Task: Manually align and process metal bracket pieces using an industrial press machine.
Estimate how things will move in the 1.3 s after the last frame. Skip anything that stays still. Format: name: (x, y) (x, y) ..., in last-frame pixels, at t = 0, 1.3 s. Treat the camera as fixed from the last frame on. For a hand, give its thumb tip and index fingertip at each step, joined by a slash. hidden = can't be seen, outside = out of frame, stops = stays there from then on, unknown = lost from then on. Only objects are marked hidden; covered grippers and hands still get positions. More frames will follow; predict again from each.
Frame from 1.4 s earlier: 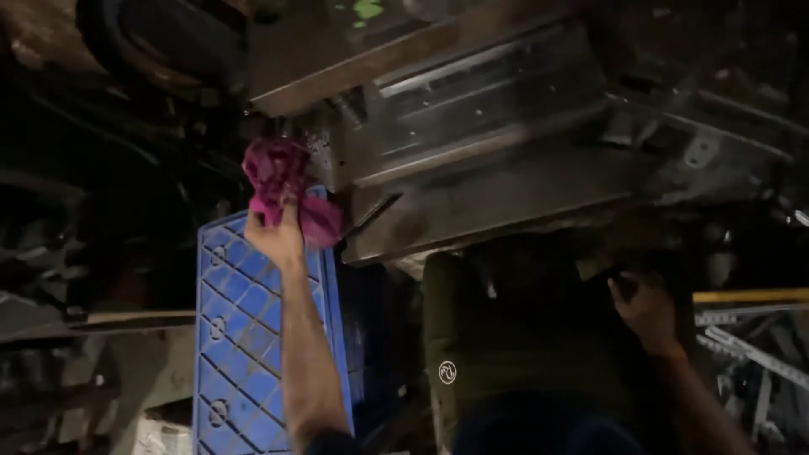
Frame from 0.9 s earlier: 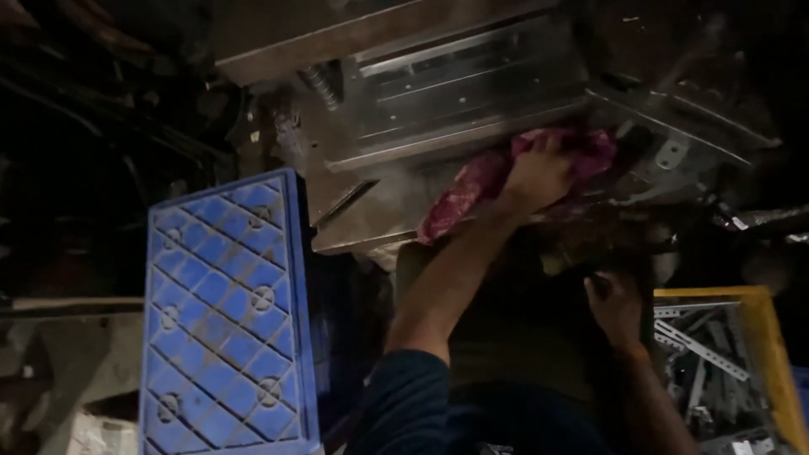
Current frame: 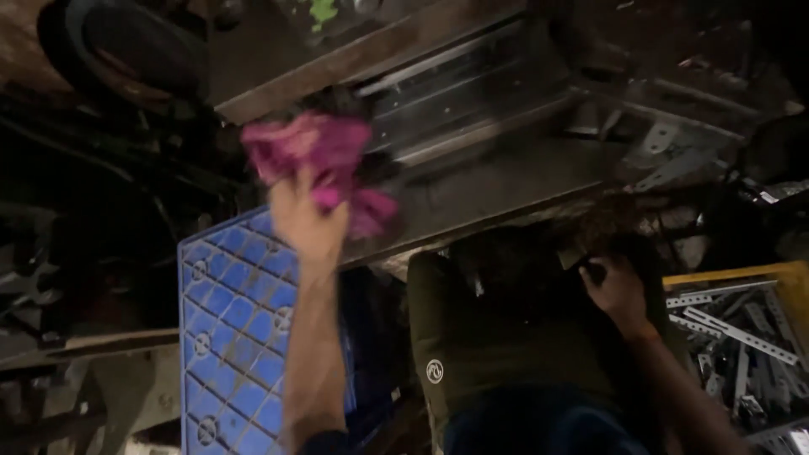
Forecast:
pink cloth: (319, 164) (366, 221)
left hand: (347, 186)/(310, 159) (358, 228)/(328, 212)

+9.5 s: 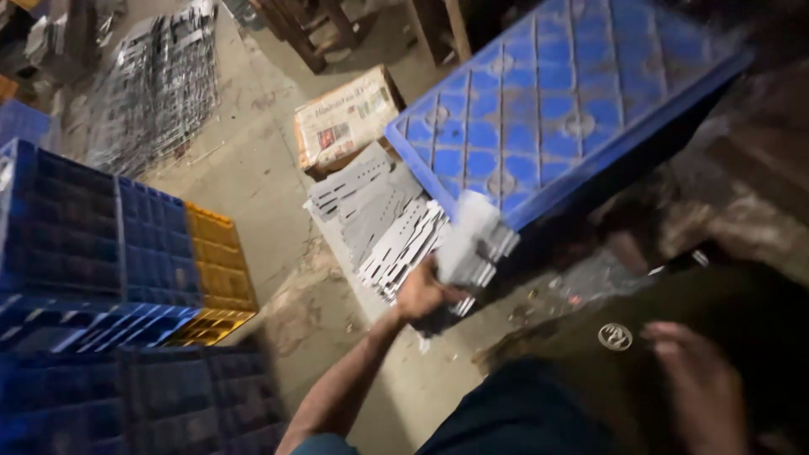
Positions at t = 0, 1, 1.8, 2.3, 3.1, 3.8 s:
stack of flat metal blanks: (470, 250) outside outside outside outside outside
left hand: (463, 294)/(451, 262) outside outside outside outside outside
right hand: (671, 348)/(662, 335) outside outside outside outside outside

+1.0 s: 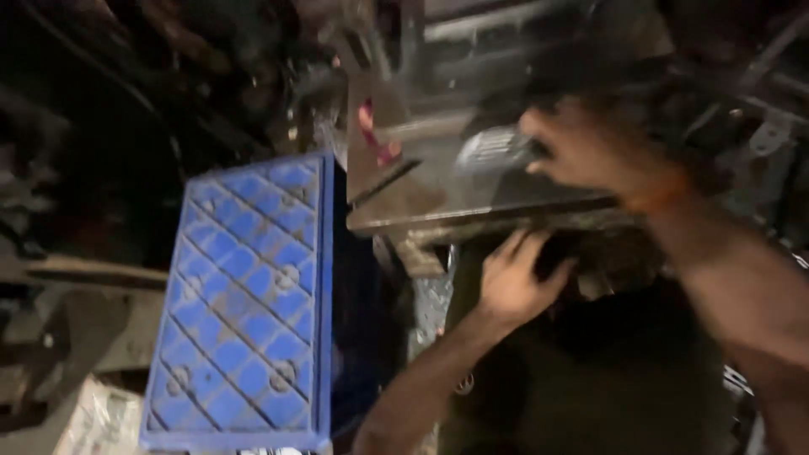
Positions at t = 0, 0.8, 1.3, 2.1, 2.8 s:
stack of flat metal blanks: (503, 152) (531, 165) (524, 175) (517, 160) (507, 172)
left hand: (569, 256)/(546, 222) (472, 155)/(467, 151) (458, 152)/(456, 152) (456, 144)/(450, 150) (501, 171)/(485, 141)
right hand: (533, 171)/(535, 136) (593, 145)/(608, 126) (584, 148)/(599, 149) (592, 138)/(609, 126) (519, 188)/(538, 146)

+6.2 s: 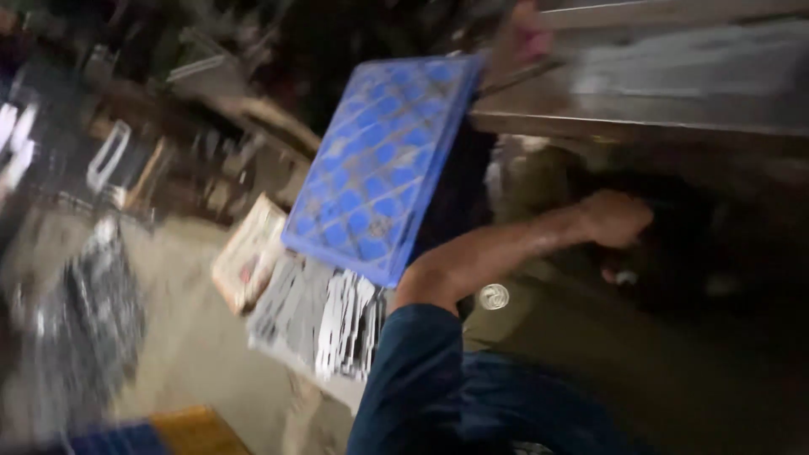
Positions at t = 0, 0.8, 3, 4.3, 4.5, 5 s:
left hand: (628, 240)/(630, 233) (583, 244)/(576, 239) (554, 110)/(566, 105) (622, 93)/(638, 73) (603, 86)/(627, 70) (618, 115)/(656, 93)

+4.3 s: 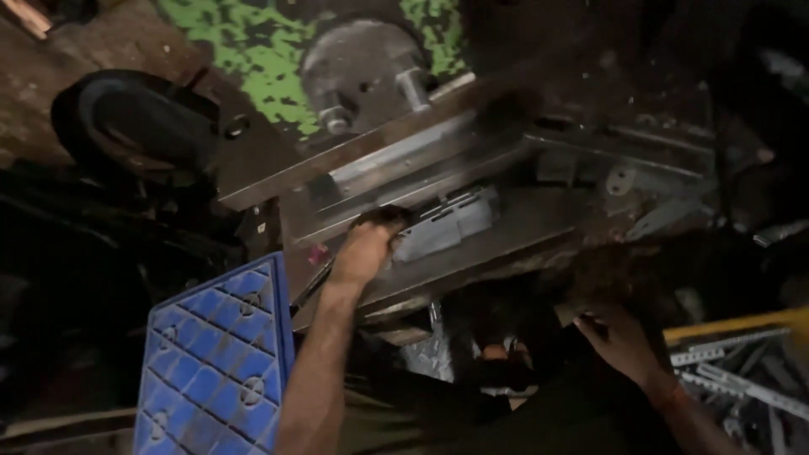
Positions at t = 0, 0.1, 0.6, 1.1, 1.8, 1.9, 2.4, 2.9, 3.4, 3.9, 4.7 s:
slotted metal bracket: hidden hidden (377, 146) (634, 269) (636, 320) (637, 316) (500, 248) (407, 209) (599, 313) (603, 306) (409, 210)
slotted metal bracket: hidden hidden hidden (400, 143) (403, 136) (403, 136) (407, 166) (409, 191) (620, 321) (620, 314) (418, 203)
slotted metal bracket: hidden hidden hidden hidden hidden hidden (405, 227) (398, 232) (404, 132) stops
left hand: (403, 242)/(404, 223) (387, 240)/(396, 221) (410, 260)/(424, 234) (382, 178)/(387, 162) (414, 249)/(409, 239) (406, 246)/(406, 235) (412, 263)/(422, 237) (401, 264)/(409, 244) (391, 164)/(395, 155) (415, 244)/(404, 222) (414, 270)/(424, 245)
right hand: (578, 322)/(582, 313) (569, 295)/(574, 282) (396, 186)/(399, 139) (633, 280)/(616, 269) (624, 307)/(615, 325) (623, 303)/(613, 321) (523, 237)/(515, 210) (450, 198)/(444, 191) (602, 333)/(595, 308) (617, 305)/(602, 303) (453, 203)/(452, 191)

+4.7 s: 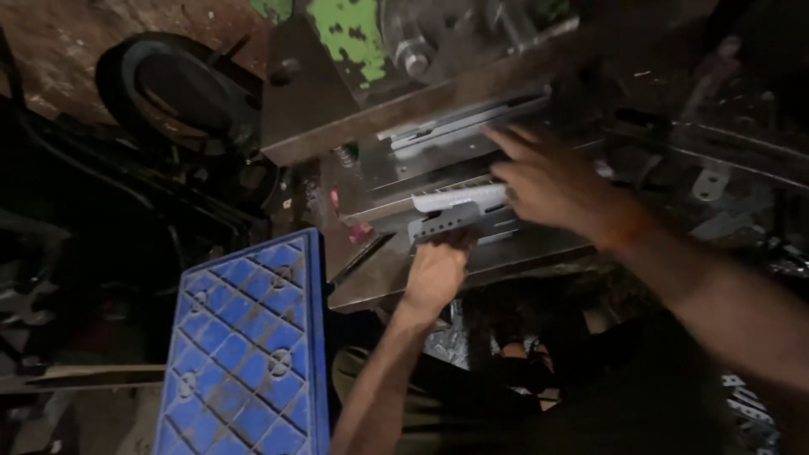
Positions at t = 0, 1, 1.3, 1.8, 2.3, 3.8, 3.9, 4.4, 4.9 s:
slotted metal bracket: (465, 198) (642, 343) (649, 339) (632, 261) (470, 164) outside outside hidden hidden
slotted metal bracket: (470, 192) (652, 351) (656, 346) (648, 263) (476, 154) outside outside hidden hidden
slotted metal bracket: (461, 129) (645, 348) (650, 343) (644, 261) (481, 167) outside outside hidden hidden
slotted metal bracket: (453, 221) (463, 121) (463, 118) (463, 118) (463, 118) outside outside hidden hidden
left hand: (460, 261)/(472, 236) (485, 180)/(485, 158) (521, 318)/(519, 308) (495, 338)/(493, 332) (497, 321)/(496, 318) (404, 348)/(395, 340) (392, 354)/(391, 337) (338, 354)/(329, 339) (504, 345)/(502, 323)
right hand: (513, 196)/(514, 183) (667, 338)/(635, 337) (644, 334)/(627, 323) (618, 263)/(652, 245) (506, 181)/(503, 148) outside (789, 400)/outside (604, 336)/(625, 328) (700, 338)/(713, 329)

